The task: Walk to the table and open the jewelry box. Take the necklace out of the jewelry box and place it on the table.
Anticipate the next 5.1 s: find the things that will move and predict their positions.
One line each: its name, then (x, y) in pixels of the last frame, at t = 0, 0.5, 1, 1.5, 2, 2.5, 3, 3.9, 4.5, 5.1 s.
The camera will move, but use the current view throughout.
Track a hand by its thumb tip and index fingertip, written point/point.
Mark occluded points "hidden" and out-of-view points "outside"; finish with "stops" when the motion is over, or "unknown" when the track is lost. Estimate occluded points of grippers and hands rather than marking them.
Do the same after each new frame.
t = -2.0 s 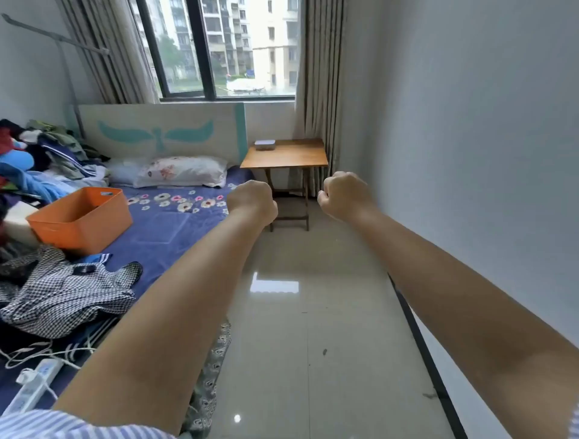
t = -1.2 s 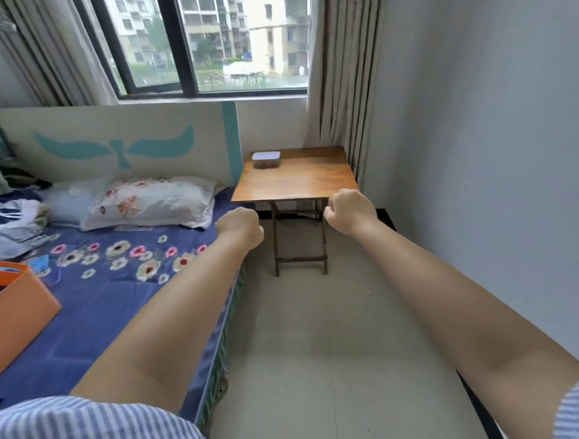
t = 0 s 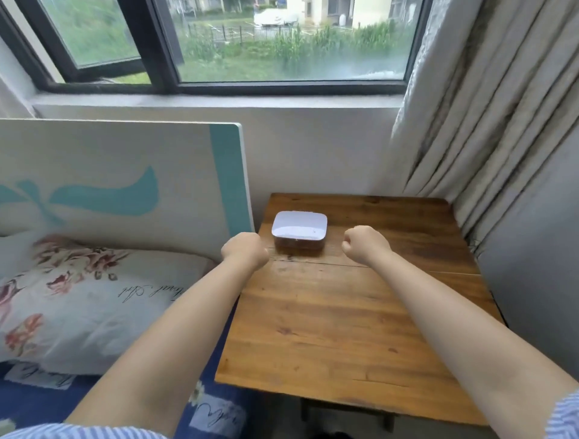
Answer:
clear jewelry box with white lid: (299, 231) (299, 231) (299, 233) (303, 295) (305, 331) (308, 313) stops
thin silver necklace with small pendant: hidden hidden hidden hidden hidden (279, 312) (279, 312) (277, 305) (276, 300) (369, 228)
silver necklace with heart pendant: hidden hidden hidden hidden hidden (301, 324) (301, 324) (302, 329) (318, 302) (401, 253)
left hand: (254, 248)/(254, 253) (269, 233)/(267, 234) (272, 238)/(274, 238) (271, 309)/(272, 307) (265, 337)/(266, 337) (273, 272)/(275, 268) (272, 331)/(278, 330) (282, 327)/(288, 329) (275, 298)/(282, 293) (366, 224)/(372, 221)
right hand: (351, 241)/(353, 252) (320, 237)/(324, 235) (316, 242)/(322, 239) (326, 307)/(332, 301) (333, 357)/(337, 336) (344, 282)/(342, 288) (327, 322)/(326, 318) (312, 332)/(311, 332) (330, 292)/(324, 293) (415, 226)/(409, 229)

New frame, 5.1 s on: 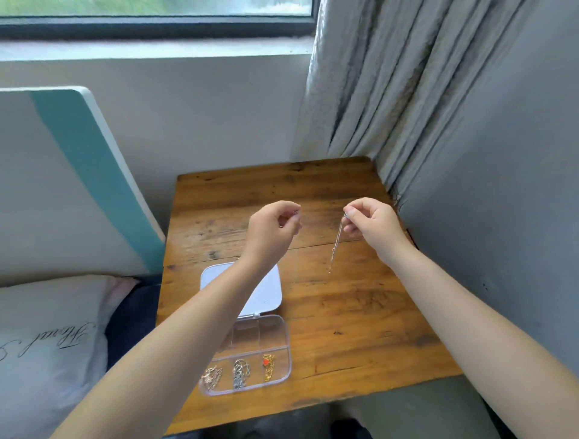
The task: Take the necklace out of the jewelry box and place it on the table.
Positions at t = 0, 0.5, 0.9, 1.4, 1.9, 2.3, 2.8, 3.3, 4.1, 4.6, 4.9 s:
thin silver necklace with small pendant: (297, 220) (353, 249) (358, 285) (365, 300) stops
silver necklace with heart pendant: (337, 243) (373, 255) (382, 285) (386, 296) stops
silver necklace with round pendant: (241, 372) (241, 372) (241, 372) (241, 372) (241, 372) (241, 372) (241, 374) (243, 376) (247, 367) stops
left hand: (292, 217)/(298, 211) (360, 280)/(365, 280) (379, 335)/(382, 337) (370, 368)/(380, 351) (228, 377)/(229, 370) (206, 371)/(208, 370) (215, 375)/(210, 367) (208, 375)/(208, 371) (213, 374)/(218, 380) (221, 371)/(226, 372) (216, 368)/(224, 367)
right hand: (348, 209)/(342, 214) (388, 279)/(386, 276) (399, 336)/(403, 336) (412, 342)/(411, 341) (278, 360)/(276, 358) (245, 364)/(246, 370) (246, 367)/(242, 368) (256, 368)/(253, 375) (267, 359)/(262, 363) (276, 355)/(278, 355) (279, 351)/(276, 349)

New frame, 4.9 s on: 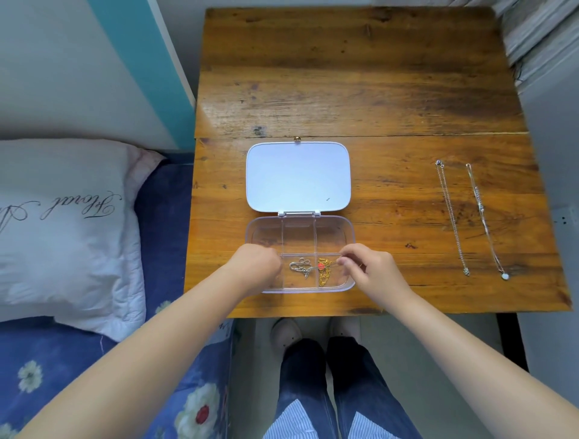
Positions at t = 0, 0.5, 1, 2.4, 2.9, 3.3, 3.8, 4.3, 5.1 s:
rose gold necklace: hidden (327, 213) (463, 109) (424, 73) (433, 96) stops
silver necklace with round pendant: (301, 266) (377, 218) outside (444, 86) (451, 99) stops
gold necklace with red pendant: (323, 270) (323, 270) (323, 270) (323, 270) (323, 270) (323, 270) hidden hidden outside
left hand: (263, 263)/(270, 263) (319, 214)/(335, 198) (458, 99)/(490, 94) (431, 121)/(431, 125) (431, 152)/(435, 144) (357, 192)/(359, 186) (254, 282)/(253, 259) (244, 278)/(242, 248) (429, 160)/(419, 157)
right hand: (343, 257)/(339, 254) (428, 181)/(422, 184) outside (463, 124)/(456, 126) (475, 150)/(467, 143) (428, 167)/(421, 164) (330, 267)/(326, 273) (325, 265)/(326, 269) outside

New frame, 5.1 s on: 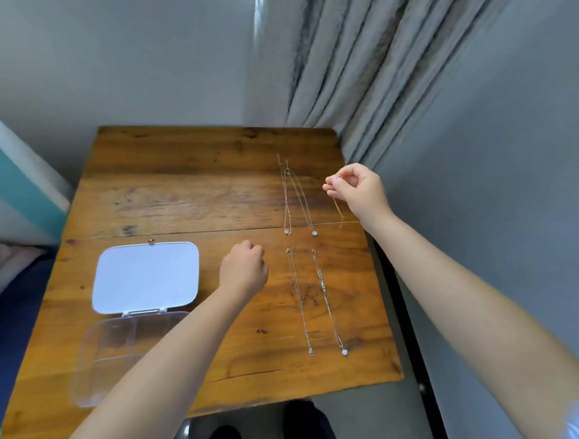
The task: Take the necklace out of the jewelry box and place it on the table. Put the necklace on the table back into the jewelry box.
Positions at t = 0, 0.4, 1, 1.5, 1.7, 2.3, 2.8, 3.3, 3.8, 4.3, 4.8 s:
thin silver necklace with small pendant: (299, 301) (299, 301) (299, 301) (300, 293) (299, 295) (284, 324) (293, 292) (277, 320) (257, 356) (104, 360) (39, 385)
silver necklace with heart pendant: (327, 300) (327, 300) (327, 300) (325, 293) (326, 295) (328, 302) (325, 299) (326, 299) (328, 293) (174, 352) (97, 358)
gold necklace with red pendant: (336, 201) (338, 237) (340, 272) stops
left hand: (259, 255)/(257, 251) (287, 276)/(282, 272) (308, 368)/(302, 346) (310, 362)/(308, 355) (302, 366)/(303, 362) (255, 368)/(253, 367) (294, 290)/(285, 289) (280, 298)/(285, 291) (251, 305)/(257, 311) (68, 357)/(71, 354) (20, 363)/(15, 365)
right hand: (334, 178)/(333, 180) (351, 253)/(349, 253) (360, 347)/(355, 328) (340, 354)/(337, 343) (342, 348)/(336, 340) (349, 359)/(347, 359) (346, 343)/(343, 342) (347, 348)/(344, 348) (337, 321)/(330, 320) (204, 317)/(189, 323) (108, 337)/(86, 344)

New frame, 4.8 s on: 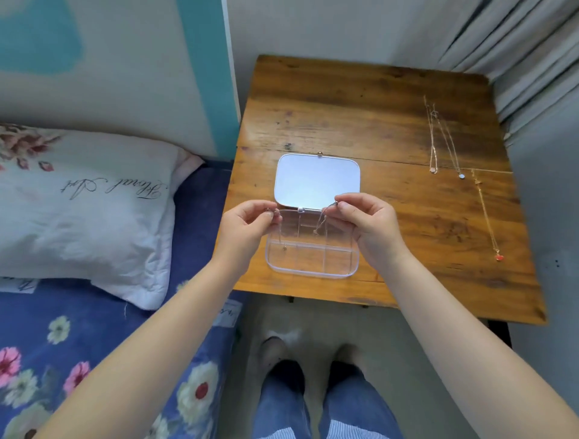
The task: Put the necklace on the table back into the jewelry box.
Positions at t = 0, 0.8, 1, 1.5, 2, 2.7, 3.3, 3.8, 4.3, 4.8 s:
thin silver necklace with small pendant: (280, 231) (282, 252) (281, 254) (278, 258) stops
silver necklace with heart pendant: (321, 221) (303, 263) (303, 256) (317, 240) (309, 262) stops
rose gold necklace: (432, 138) (432, 138) (432, 138) (432, 138) (432, 138) (432, 138) (433, 139) (432, 136) (442, 137) (370, 213)
silver necklace with round pendant: (449, 143) (449, 143) (449, 143) (449, 143) (449, 143) (449, 143) (448, 141) (448, 140) (468, 136) (422, 209)
left hand: (266, 213)/(278, 207) (271, 248)/(278, 245) (271, 249)/(274, 247) (269, 251)/(271, 236) (269, 252)/(265, 226) (345, 209)/(343, 202) (433, 176)/(427, 168) (420, 174)/(419, 174) (413, 162)/(418, 159) (360, 173)/(382, 171)
right hand: (337, 204)/(333, 201) (312, 251)/(306, 251) (329, 238)/(325, 233) (336, 222)/(335, 216) (321, 258)/(311, 252) (447, 227)/(437, 227) (458, 177)/(453, 169) (468, 174)/(456, 174) (488, 147)/(475, 147) (449, 180)/(455, 176)

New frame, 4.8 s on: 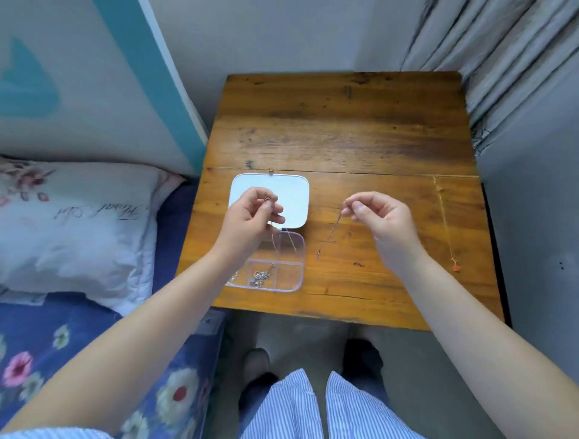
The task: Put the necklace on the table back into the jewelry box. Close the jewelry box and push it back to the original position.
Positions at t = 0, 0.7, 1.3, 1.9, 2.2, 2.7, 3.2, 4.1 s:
clear jewelry box with white lid: (268, 235) (268, 235) (268, 235) (268, 235) (268, 235) (269, 233) (266, 255) (259, 123)
rose gold necklace: (280, 237) (189, 230) (185, 233) (187, 235) (227, 245) (240, 247) hidden hidden
silver necklace with round pendant: (333, 231) (231, 241) (240, 239) (248, 242) (255, 245) (263, 246) hidden hidden
left hand: (268, 201)/(278, 201) (195, 208)/(196, 210) (190, 199)/(193, 198) (187, 195)/(193, 193) (227, 225)/(236, 223) (226, 251)/(227, 244) (221, 256)/(223, 253) (231, 136)/(226, 130)
right hand: (352, 203)/(345, 203) (258, 206)/(241, 205) (256, 211)/(241, 208) (259, 213)/(244, 211) (265, 230)/(256, 226) (304, 213)/(308, 200) (313, 270)/(304, 257) (286, 130)/(285, 118)

